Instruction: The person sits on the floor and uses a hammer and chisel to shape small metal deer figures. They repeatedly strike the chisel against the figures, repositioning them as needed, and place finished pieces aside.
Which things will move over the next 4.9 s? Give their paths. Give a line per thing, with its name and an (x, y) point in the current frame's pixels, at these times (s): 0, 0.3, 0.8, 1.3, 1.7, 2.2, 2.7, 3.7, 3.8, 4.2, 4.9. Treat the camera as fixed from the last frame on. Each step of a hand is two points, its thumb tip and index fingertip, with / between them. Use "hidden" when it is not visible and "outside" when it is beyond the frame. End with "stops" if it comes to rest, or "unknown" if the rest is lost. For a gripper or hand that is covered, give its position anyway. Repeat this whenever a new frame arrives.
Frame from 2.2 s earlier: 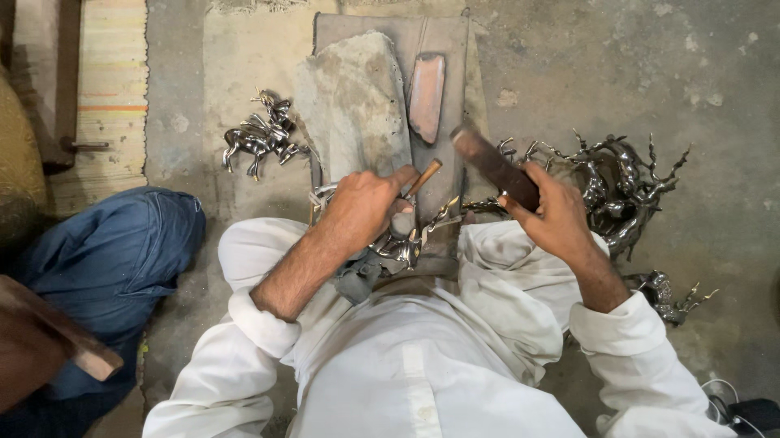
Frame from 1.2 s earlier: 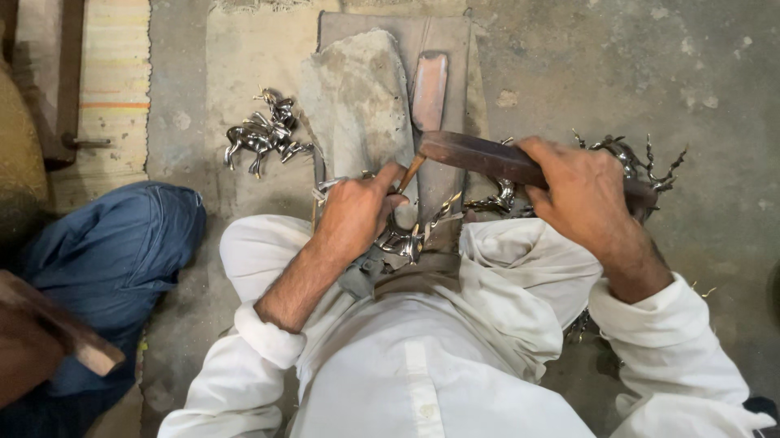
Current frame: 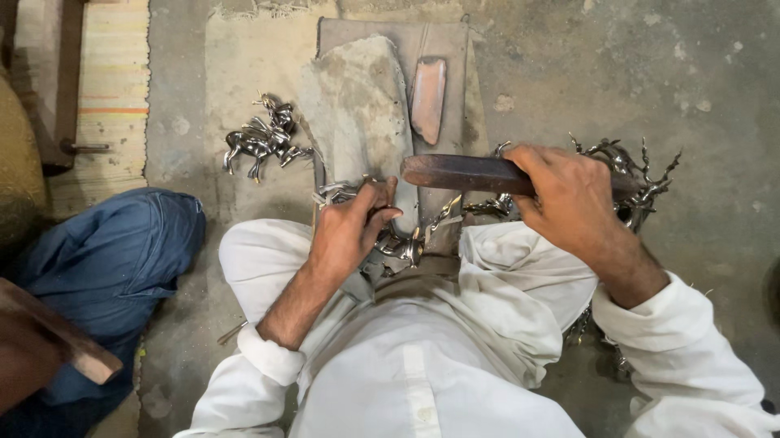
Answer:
dark wooden striking stick: (522, 178) (533, 184) (530, 182) (536, 198) (531, 195) (527, 180) (493, 200) (496, 265) (496, 262) (494, 258) (490, 166)
small brown chisel: (389, 195) (395, 208) (413, 198) (430, 202) (392, 197) (372, 209) hidden hidden hidden (327, 175) (356, 180)
left hand: (389, 213)/(384, 193) (398, 219)/(395, 208) (391, 214)/(406, 192) (406, 212)/(421, 196) (387, 215)/(387, 192) (389, 219)/(376, 218) (385, 240)/(379, 226) (468, 340)/(499, 347) (434, 343)/(448, 337) (355, 200)/(340, 169) (382, 195)/(361, 189)
right hand: (519, 192)/(509, 157) (533, 196)/(516, 168) (532, 200)/(535, 166) (521, 215)/(534, 194) (525, 203)/(534, 177) (518, 190)/(497, 167) (484, 189)/(461, 181) (472, 258)/(478, 258) (471, 257)/(476, 257) (467, 250)/(473, 253) (477, 190)/(479, 161)

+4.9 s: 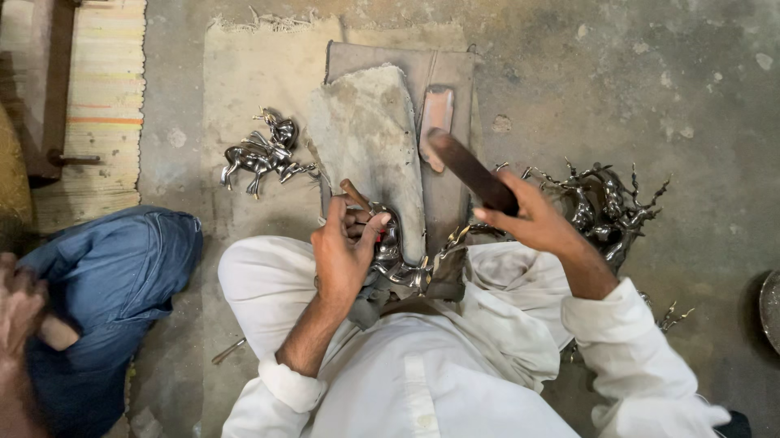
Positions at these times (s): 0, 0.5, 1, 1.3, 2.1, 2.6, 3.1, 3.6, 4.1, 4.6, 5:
dark wooden striking stick: (490, 189) (500, 142) (507, 155) (499, 178) (486, 125) (505, 138) (518, 202) (509, 232) (510, 203) (498, 159) (482, 143)
small brown chisel: (358, 200) (399, 191) (409, 192) (365, 195) (379, 196) (396, 195) (423, 202) (433, 221) (415, 202) (394, 196) (381, 197)
left hand: (384, 215)/(362, 209) (404, 218)/(397, 192) (405, 221)/(401, 196) (388, 215)/(369, 203) (396, 218)/(376, 203) (404, 221)/(392, 199) (414, 229)/(421, 200) (413, 242)/(428, 219) (409, 230)/(410, 203) (401, 221)/(392, 199) (395, 222)/(378, 206)
right hand: (477, 212)/(479, 183) (492, 164)/(482, 132) (509, 181)/(506, 146) (494, 195)/(485, 170) (483, 148)/(456, 118) (502, 169)/(501, 135) (517, 216)/(527, 188) (509, 249)/(521, 226) (511, 221)/(519, 192) (494, 176)/(491, 149) (481, 155)/(456, 125)

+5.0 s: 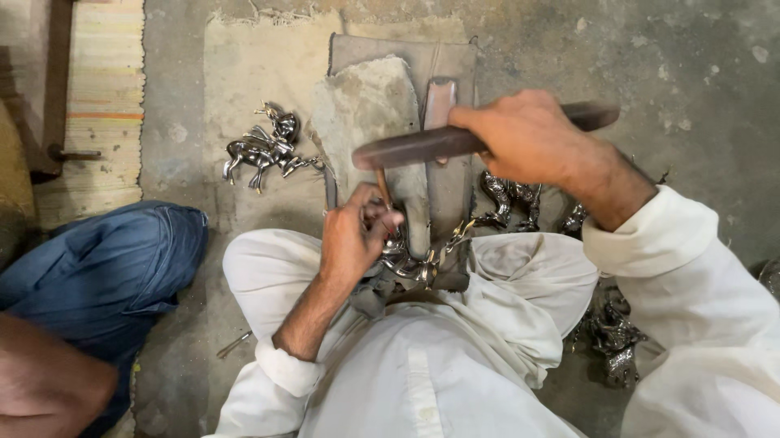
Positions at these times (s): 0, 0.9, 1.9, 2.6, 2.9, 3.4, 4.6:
dark wooden striking stick: (485, 135) (429, 120) (470, 136) (485, 121) (501, 118) (531, 143) (522, 188)
small brown chisel: (384, 190) (347, 217) (357, 198) (371, 185) (395, 181) (422, 188) (420, 193)
left hand: (398, 215)/(381, 199) (390, 224)/(365, 224) (387, 210)/(364, 205) (393, 206)/(376, 199) (404, 207)/(396, 189) (415, 218)/(419, 196) (412, 219)/(419, 198)
right hand: (483, 147)/(459, 117) (449, 148)/(425, 119) (472, 154)/(451, 123) (475, 131)/(449, 108) (495, 138)/(481, 105) (512, 186)/(519, 159) (515, 200)/(520, 169)

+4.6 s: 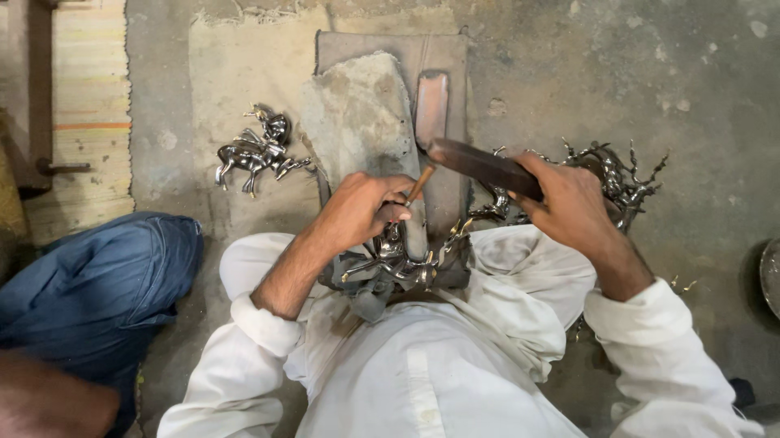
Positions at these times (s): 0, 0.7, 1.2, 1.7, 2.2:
dark wooden striking stick: (519, 180) (484, 122) (449, 109) (446, 110) (500, 179)
small brown chisel: (416, 190) (382, 179) (364, 193) (347, 197) (413, 189)
left hand: (409, 217)/(415, 194) (397, 206)/(388, 185) (389, 210)/(375, 201) (379, 209)/(364, 204) (405, 219)/(410, 195)
right hand: (513, 192)/(517, 161) (481, 138)/(454, 110) (437, 134)/(412, 103) (457, 136)/(441, 99) (492, 201)/(503, 173)

